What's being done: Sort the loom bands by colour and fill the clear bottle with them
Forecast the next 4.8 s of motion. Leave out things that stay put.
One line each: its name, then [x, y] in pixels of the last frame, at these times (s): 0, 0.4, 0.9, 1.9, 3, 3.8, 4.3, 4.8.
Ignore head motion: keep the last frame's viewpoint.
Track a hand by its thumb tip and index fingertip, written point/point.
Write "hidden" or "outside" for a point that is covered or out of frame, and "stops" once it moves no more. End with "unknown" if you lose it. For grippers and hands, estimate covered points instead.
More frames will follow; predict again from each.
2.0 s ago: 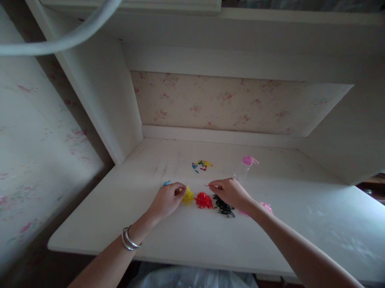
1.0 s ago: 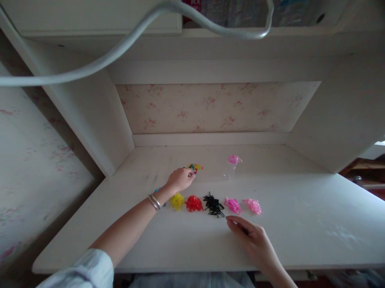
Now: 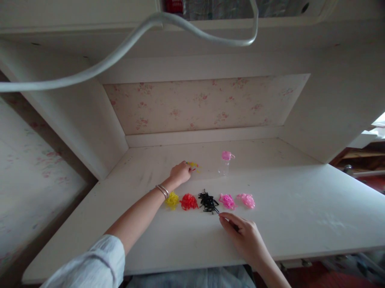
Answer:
left hand: [192, 170]/[191, 171] [192, 168]/[191, 170] [185, 196]/[185, 199] [151, 183]/[155, 188] [186, 169]/[186, 170] [190, 168]/[189, 167] [190, 170]/[188, 171] [188, 170]/[187, 169]
right hand: [223, 219]/[219, 221] [223, 219]/[219, 221] [221, 216]/[218, 218] [187, 179]/[187, 181] [217, 228]/[214, 227] [215, 228]/[210, 230] [211, 228]/[209, 230] [209, 230]/[208, 232]

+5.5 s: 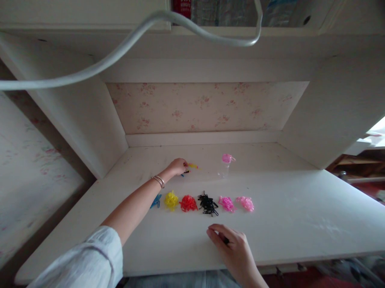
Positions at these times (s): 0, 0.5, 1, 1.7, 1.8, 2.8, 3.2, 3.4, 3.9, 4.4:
left hand: [187, 169]/[187, 169] [188, 172]/[187, 172] [188, 171]/[189, 170] [190, 171]/[190, 171] [190, 169]/[190, 170] [166, 192]/[168, 194] stops
right hand: [211, 231]/[208, 234] [211, 230]/[209, 234] [211, 231]/[208, 236] [211, 231]/[209, 236] [211, 231]/[209, 236] [186, 173]/[185, 172] [186, 172]/[186, 172] [188, 171]/[187, 171] [191, 170]/[190, 170] [188, 172]/[189, 175]

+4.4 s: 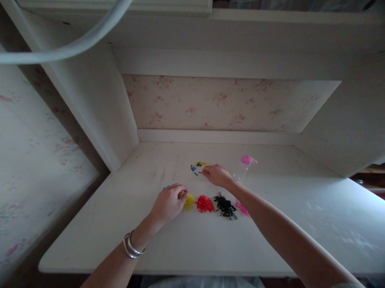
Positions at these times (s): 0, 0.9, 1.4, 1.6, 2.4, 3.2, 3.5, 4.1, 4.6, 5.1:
black loom band: [200, 173] [228, 198] hidden hidden hidden hidden hidden hidden hidden hidden
pink loom band: hidden [208, 171] [208, 171] [208, 171] hidden [246, 192] hidden hidden hidden hidden
black loom band: hidden [210, 171] [210, 171] [210, 171] [210, 171] [210, 171] [210, 171] [207, 171] [210, 176] [225, 194]
left hand: [187, 192]/[188, 194] [192, 191]/[193, 193] [207, 174]/[205, 174] [209, 172]/[206, 173] [214, 170]/[213, 172] [247, 192]/[246, 194] [216, 183]/[216, 186] [181, 179]/[183, 180] [181, 181]/[183, 182] [186, 183]/[187, 185]
right hand: [205, 172]/[205, 175] [233, 200]/[230, 206] [250, 225]/[243, 225] [258, 230]/[250, 229] [255, 230]/[248, 228] [255, 230]/[247, 227] [252, 228]/[245, 229] [209, 172]/[207, 169] [211, 175]/[210, 178] [230, 193]/[225, 196]

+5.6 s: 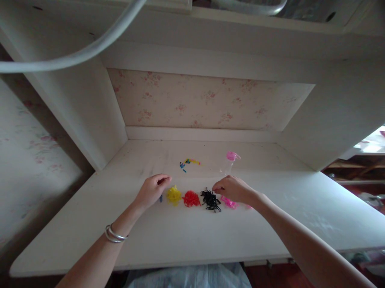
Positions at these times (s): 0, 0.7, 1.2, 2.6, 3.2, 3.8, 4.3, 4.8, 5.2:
blue loom band: [182, 166] [182, 166] [182, 166] [182, 166] [182, 163] [183, 161] [184, 161] [180, 167] [152, 189]
left hand: [170, 179]/[172, 180] [183, 171]/[186, 170] [179, 167]/[179, 170] [144, 179]/[143, 179] [145, 180]/[145, 180] stops
right hand: [216, 190]/[214, 193] [234, 219]/[231, 221] [237, 219]/[234, 220] [184, 167]/[185, 167] [182, 165]/[183, 164] [186, 163]/[186, 164] [185, 162]/[186, 163] [181, 167]/[180, 170] [155, 188]/[155, 193]

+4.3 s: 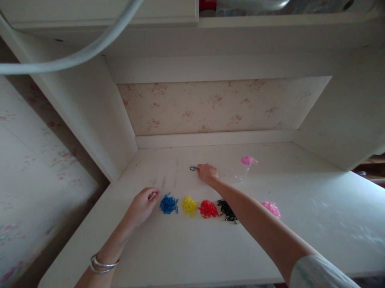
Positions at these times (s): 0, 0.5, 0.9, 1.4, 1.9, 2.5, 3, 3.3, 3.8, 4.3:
blue loom band: [196, 168] [193, 175] [168, 201] hidden hidden hidden hidden hidden hidden hidden
blue loom band: hidden [193, 168] [193, 168] [193, 168] [193, 168] [193, 168] [193, 166] [192, 167] [169, 199] hidden
left hand: [160, 193]/[161, 193] [159, 193]/[160, 193] [157, 192]/[158, 193] [172, 190]/[172, 191] [196, 169]/[194, 169] [190, 169]/[191, 170] [194, 167]/[191, 168] [190, 169]/[190, 170] [170, 199]/[170, 203] [164, 195]/[164, 197]
right hand: [198, 169]/[199, 170] [195, 176]/[193, 178] [170, 199]/[171, 204] [216, 206]/[212, 214] [253, 233]/[247, 232] [254, 234]/[247, 233] [253, 234]/[247, 234] [253, 233]/[246, 232] [223, 192]/[219, 197] [192, 166]/[194, 166]

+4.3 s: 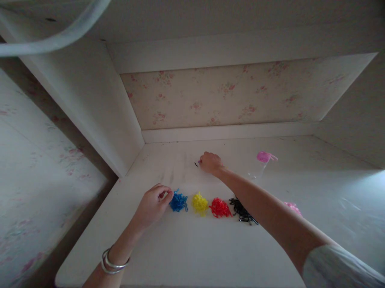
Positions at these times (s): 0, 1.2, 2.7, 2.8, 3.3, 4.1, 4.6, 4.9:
blue loom band: [200, 161] [176, 197] hidden hidden hidden hidden hidden hidden
pink loom band: hidden [201, 163] [205, 162] [205, 162] [274, 205] hidden hidden hidden
left hand: [173, 193]/[173, 195] [168, 188]/[169, 190] [202, 161]/[201, 164] [204, 160]/[203, 162] [270, 204]/[267, 204] [227, 183]/[226, 184] [180, 185]/[181, 183] [181, 186]/[183, 185]
right hand: [201, 161]/[202, 161] [179, 197]/[177, 201] [271, 253]/[260, 250] [272, 253]/[261, 252] [270, 252]/[258, 251] [266, 251]/[257, 254] [236, 181]/[230, 180] unknown

